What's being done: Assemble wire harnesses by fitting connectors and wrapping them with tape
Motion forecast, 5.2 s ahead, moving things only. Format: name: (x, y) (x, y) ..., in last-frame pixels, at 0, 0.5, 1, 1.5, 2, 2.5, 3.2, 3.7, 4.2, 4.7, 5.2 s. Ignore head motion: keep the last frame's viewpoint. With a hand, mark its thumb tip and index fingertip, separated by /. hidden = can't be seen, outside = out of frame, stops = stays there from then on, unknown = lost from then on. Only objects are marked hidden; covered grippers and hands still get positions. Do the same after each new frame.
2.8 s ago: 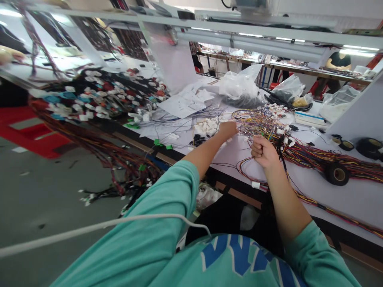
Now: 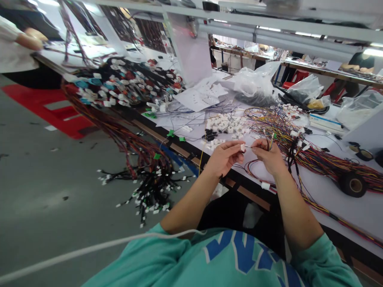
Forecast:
left hand: (244, 146)/(244, 144) (243, 148)/(244, 145) (247, 151)/(247, 149) (247, 153)/(245, 151) (244, 152)/(244, 149) (243, 152)/(243, 148) (246, 152)/(245, 151) (245, 153)/(244, 151) (242, 149)/(242, 150) (243, 145)/(241, 150) (244, 146)/(242, 149)
right hand: (252, 149)/(253, 149) (252, 152)/(255, 155) (250, 153)/(251, 156) (249, 145)/(253, 150) (253, 144)/(256, 150) (250, 151)/(253, 156) (246, 152)/(250, 156) (244, 152)/(249, 156) (241, 159)/(246, 166) (249, 151)/(250, 157) (249, 153)/(247, 157)

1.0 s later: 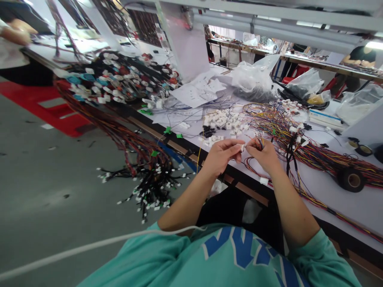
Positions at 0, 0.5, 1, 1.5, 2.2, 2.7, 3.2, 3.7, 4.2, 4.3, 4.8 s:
right hand: (248, 149)/(249, 152) (247, 141)/(251, 146) (251, 140)/(254, 146) (248, 148)/(251, 153) (244, 149)/(248, 152) (242, 148)/(246, 152) (238, 156)/(244, 163) (247, 148)/(248, 153) (247, 149)/(245, 154) (248, 150)/(244, 153) (242, 152)/(241, 152)

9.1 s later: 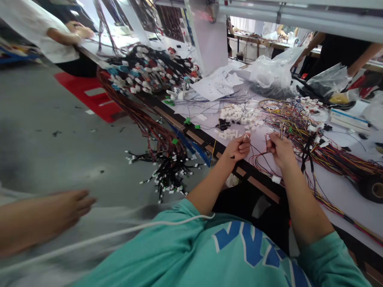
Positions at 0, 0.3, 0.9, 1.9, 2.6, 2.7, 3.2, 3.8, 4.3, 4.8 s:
small white plastic connector: (247, 136) (246, 136) (245, 138) (255, 140) (256, 142) (257, 141) (256, 140) (256, 141) (249, 137) (243, 134)
left hand: (246, 137)/(247, 136) (244, 138)/(245, 134) (247, 129)/(246, 137) (258, 137)/(256, 139) (261, 138)/(257, 142) (261, 138)/(257, 143) (260, 137)/(255, 141) (258, 136)/(254, 141) (247, 132)/(251, 133) (238, 127)/(245, 128)
right hand: (268, 134)/(271, 138) (268, 134)/(271, 137) (260, 134)/(264, 139) (261, 142)/(263, 147) (260, 143)/(263, 146) (260, 143)/(263, 146) (261, 142)/(263, 146) (260, 141)/(262, 145) (268, 134)/(263, 137) (275, 128)/(268, 130)

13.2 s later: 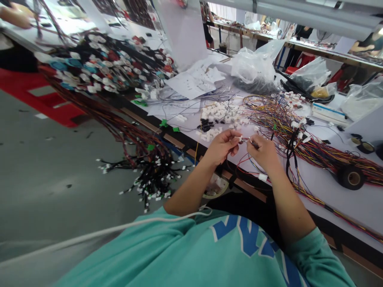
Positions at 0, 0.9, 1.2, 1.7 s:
right hand: (248, 145)/(250, 148) (246, 144)/(250, 150) (243, 141)/(245, 147) (261, 131)/(254, 133)

